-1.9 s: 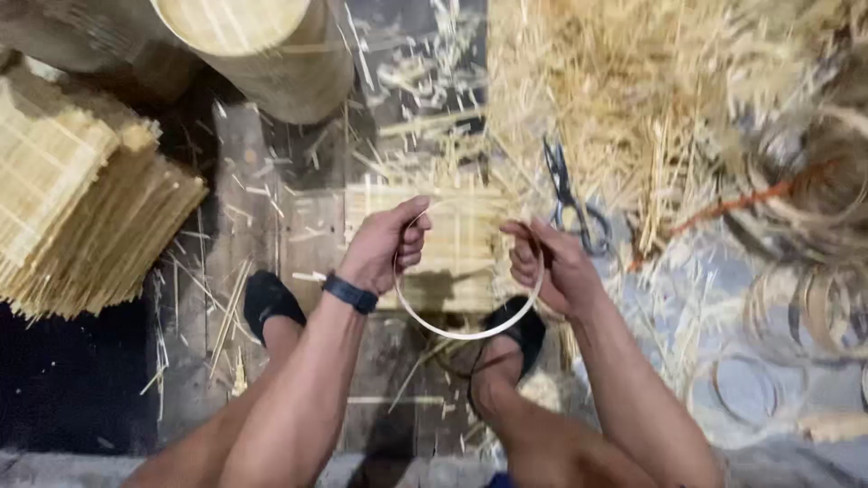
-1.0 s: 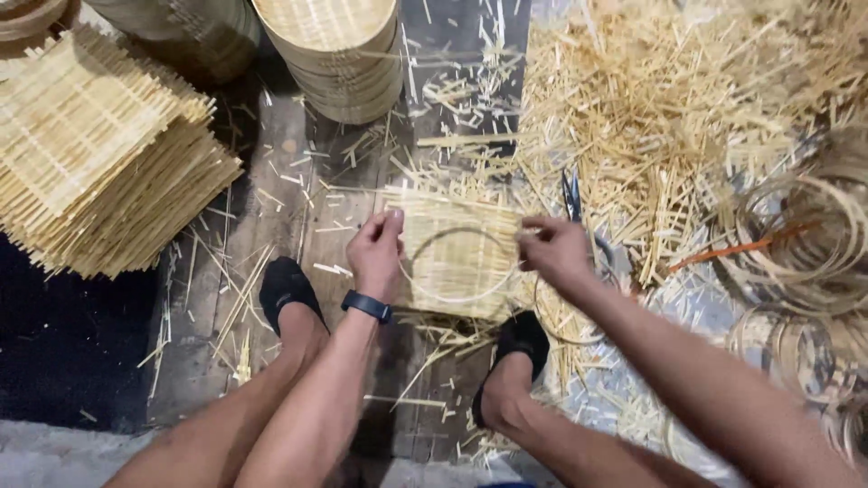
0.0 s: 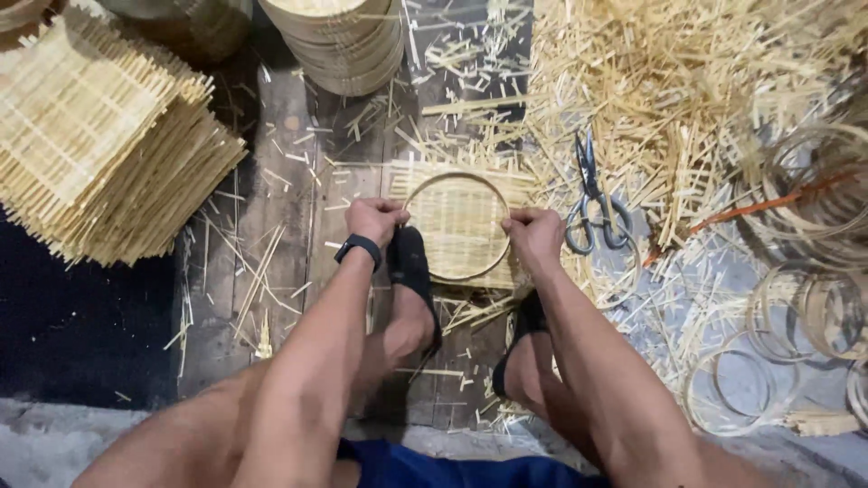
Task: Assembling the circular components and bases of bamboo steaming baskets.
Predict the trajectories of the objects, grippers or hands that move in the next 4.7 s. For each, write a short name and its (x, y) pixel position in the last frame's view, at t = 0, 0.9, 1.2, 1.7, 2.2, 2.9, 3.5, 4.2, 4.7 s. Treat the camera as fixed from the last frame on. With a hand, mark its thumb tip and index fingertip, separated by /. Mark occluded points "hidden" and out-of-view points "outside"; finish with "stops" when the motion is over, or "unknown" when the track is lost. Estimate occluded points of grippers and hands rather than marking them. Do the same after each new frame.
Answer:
thin bamboo ring: (456, 226) (462, 222) (457, 231) (456, 248) (464, 243) (475, 240) (484, 243) stops
woven bamboo mat: (456, 225) (456, 225) (458, 236) (456, 249) hidden hidden hidden hidden hidden
round dark wooden mold: hidden hidden hidden hidden (451, 235) (469, 239) (481, 243) stops
large grey-handled scissors: (593, 201) (593, 201) (593, 201) (593, 201) (593, 201) (607, 203) (573, 251) (567, 232) (559, 229)
left hand: (404, 214)/(395, 206) (461, 166)/(466, 165) (456, 175)/(462, 177) (458, 216)/(447, 184) (450, 293)/(462, 276) (499, 266)/(507, 218) (524, 258)/(487, 200) (515, 274)/(490, 196) (515, 269)/(488, 206)
right hand: (506, 222)/(512, 215) (432, 258)/(433, 208) (462, 201)/(464, 183) (563, 158)/(549, 156) (618, 331)/(616, 320) (591, 228)/(625, 207) (567, 272)/(590, 248) (578, 240)/(588, 234) (552, 248)/(580, 227)

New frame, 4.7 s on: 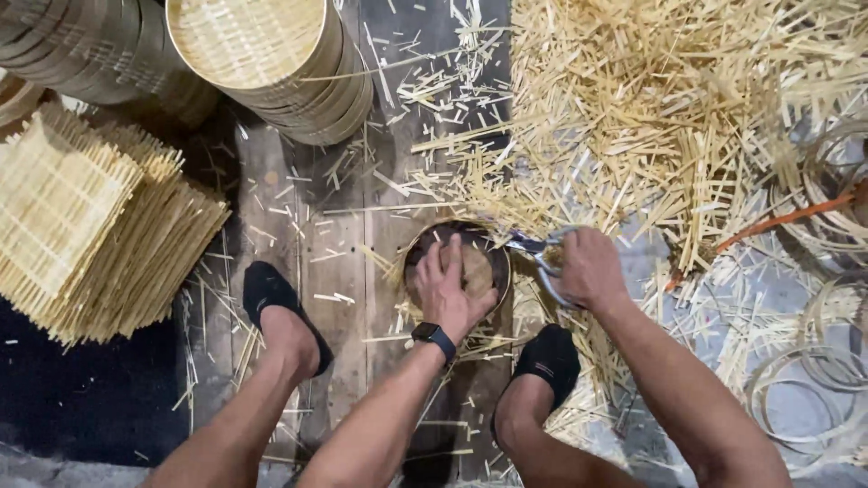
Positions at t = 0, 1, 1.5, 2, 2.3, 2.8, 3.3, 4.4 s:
thin bamboo ring: (457, 271) (452, 272) (452, 272) (455, 275) (457, 279) (459, 276) (469, 296) (462, 279)
round dark wooden mold: (458, 271) (453, 273) (452, 271) (456, 274) (458, 278) (463, 275) (467, 290) (467, 290)
large grey-handled scissors: (540, 251) (531, 250) (541, 253) (539, 251) (542, 257) (591, 225) (618, 229) (618, 229)
left hand: (492, 297)/(456, 235) (468, 317)/(472, 250) (484, 301)/(456, 236) (474, 306)/(473, 246) (475, 312)/(478, 248) (490, 305)/(471, 242) (468, 242)/(464, 243) (441, 313)/(443, 312)
right hand: (538, 269)/(568, 244) (544, 257)/(565, 236) (557, 258)/(570, 245) (543, 260)/(567, 235) (558, 260)/(574, 249) (584, 239)/(607, 243) (513, 269)/(516, 271) (507, 312)/(506, 317)

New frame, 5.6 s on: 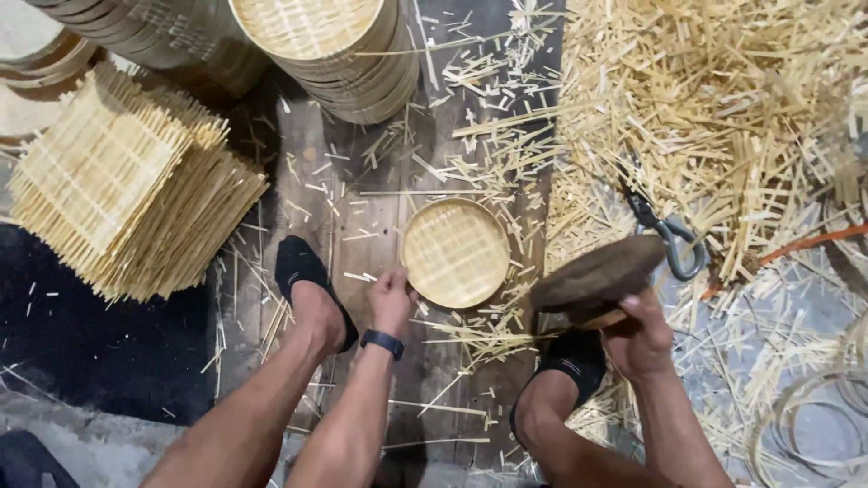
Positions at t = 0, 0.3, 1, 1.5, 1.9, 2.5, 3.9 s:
thin bamboo ring: (456, 252) (457, 243) outside outside stops
woven bamboo mat: (456, 252) (457, 243) outside outside stops
round dark wooden mold: (598, 278) (583, 284) (498, 260) (509, 263) (493, 258) (495, 248) hidden
woven bamboo mat: (102, 163) (102, 163) (102, 163) (102, 163) (90, 156) (119, 166) (492, 270)
left hand: (396, 268)/(402, 261) (399, 282)/(419, 268) (305, 49)/(324, 29) (278, 54)/outside (135, 206)/(102, 213) (208, 238)/(169, 195) (444, 336)/(466, 305)
right hand: (628, 300)/(607, 263) (620, 313)/(599, 290) (571, 269)/(537, 268) (545, 274)/(543, 269) (529, 287)/(523, 315) (538, 286)/(529, 307) (573, 260)/(550, 265)

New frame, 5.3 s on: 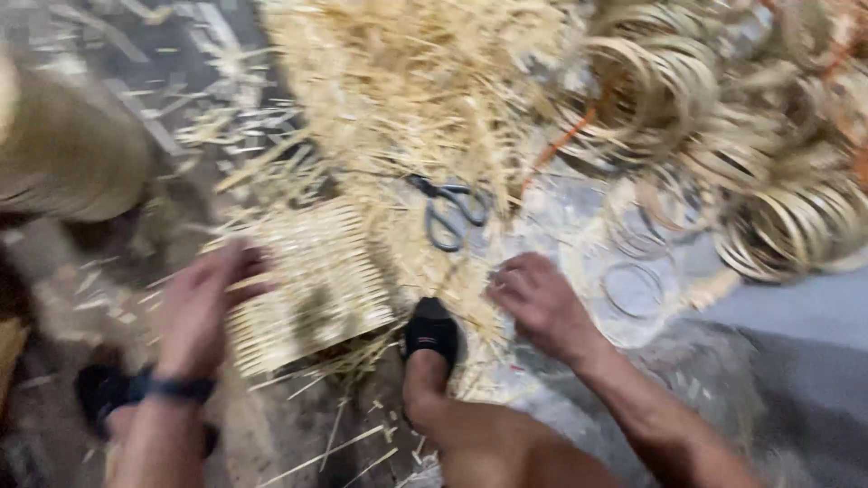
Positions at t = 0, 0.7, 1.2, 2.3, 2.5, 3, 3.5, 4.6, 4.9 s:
thin bamboo ring: hidden (321, 384) (313, 345) (300, 282) (305, 282) (314, 274) (328, 280) (316, 268) (318, 274)
left hand: (232, 246)/(256, 252) (233, 264)/(292, 300) (206, 272)/(266, 291) (232, 298)/(226, 294) (249, 301)/(243, 297) (262, 290)/(253, 290) (270, 293)/(264, 291) (285, 223)/(289, 215) (288, 227)/(286, 217)
right hand: (512, 307)/(489, 288) (275, 323)/(240, 314) (284, 275)/(281, 251) (346, 248)/(350, 238) (349, 250)/(351, 235) (357, 250)/(362, 238) (372, 256)/(379, 249) (312, 332)/(286, 284) (308, 338)/(283, 287)

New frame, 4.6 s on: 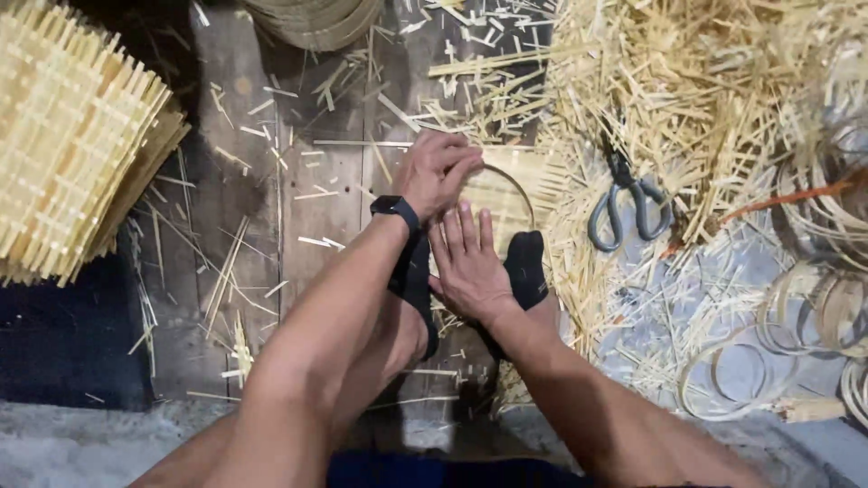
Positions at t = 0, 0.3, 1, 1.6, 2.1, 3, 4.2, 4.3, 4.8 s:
round dark wooden mold: hidden hidden hidden hidden (498, 244) (474, 253) (469, 244) stops
large grey-handled scissors: (624, 187) (624, 187) (624, 187) (624, 187) (624, 187) (611, 268) (541, 225) (538, 226) (552, 224)
woven bamboo mat: (488, 206) (488, 206) (488, 206) (470, 231) (522, 220) hidden hidden hidden hidden
thin bamboo ring: (475, 221) (473, 227) (484, 212) (470, 228) (508, 229) (476, 254) (472, 243) stops
left hand: (473, 158)/(476, 149) (473, 163)/(473, 150) (481, 151)/(477, 140) (471, 165)/(451, 184) (495, 237)/(507, 193) (496, 294)/(503, 225) (488, 286)/(502, 222) (486, 292)/(501, 223) (495, 279)/(477, 206)
right hand: (430, 277)/(434, 218) (427, 283)/(433, 223) (440, 253)/(440, 219) (496, 160)/(495, 175) (739, 242)/(733, 257) (581, 296)/(586, 294) (541, 240)/(571, 218) (541, 244)/(569, 222) (562, 240)/(583, 225)

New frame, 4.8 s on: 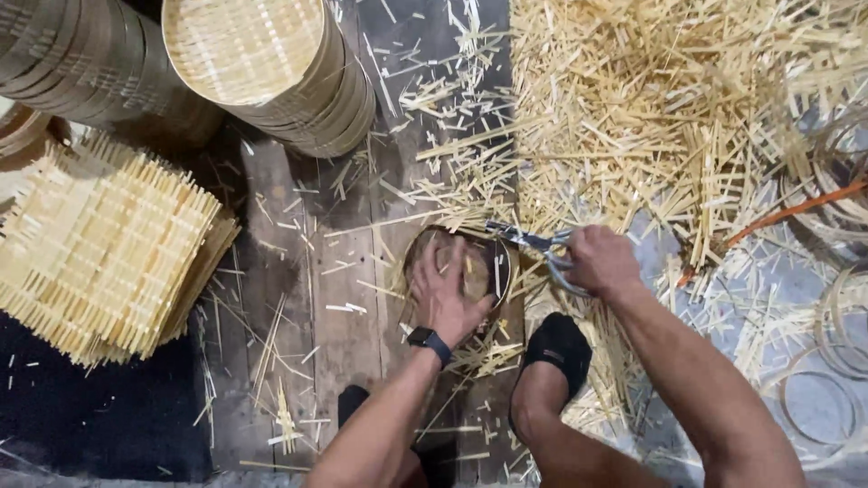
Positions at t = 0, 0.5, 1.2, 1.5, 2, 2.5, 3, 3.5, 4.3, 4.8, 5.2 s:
round dark wooden mold: (458, 272) (460, 270) (460, 274) (462, 277) (459, 278) (463, 269) (468, 275) (490, 294) (490, 294) (490, 294) (486, 308)
large grey-handled scissors: (541, 245) (543, 241) (543, 239) (537, 238) (548, 240) (546, 240) (594, 225) (636, 229) stops
thin bamboo ring: (458, 272) (460, 269) (458, 273) (460, 275) (455, 276) (458, 269) (463, 274) (487, 292) (478, 299) (475, 275) (473, 298)
left hand: (489, 301)/(459, 237) (474, 311)/(482, 249) (472, 311)/(475, 248) (458, 319)/(480, 261) (475, 320)/(473, 241) (486, 296)/(470, 233) (484, 308)/(486, 245) (485, 236)/(479, 237) (433, 287)/(428, 283) (453, 307)/(456, 305) (435, 302)/(434, 282)
right hand: (560, 259)/(580, 243) (550, 256)/(579, 237) (562, 248)/(576, 236) (561, 241)/(573, 236) (571, 247)/(577, 240) (570, 246)/(580, 237) (609, 238)/(615, 232) (523, 276)/(530, 265) (527, 301)/(526, 303) (511, 310)/(509, 315) (483, 327)/(526, 267)

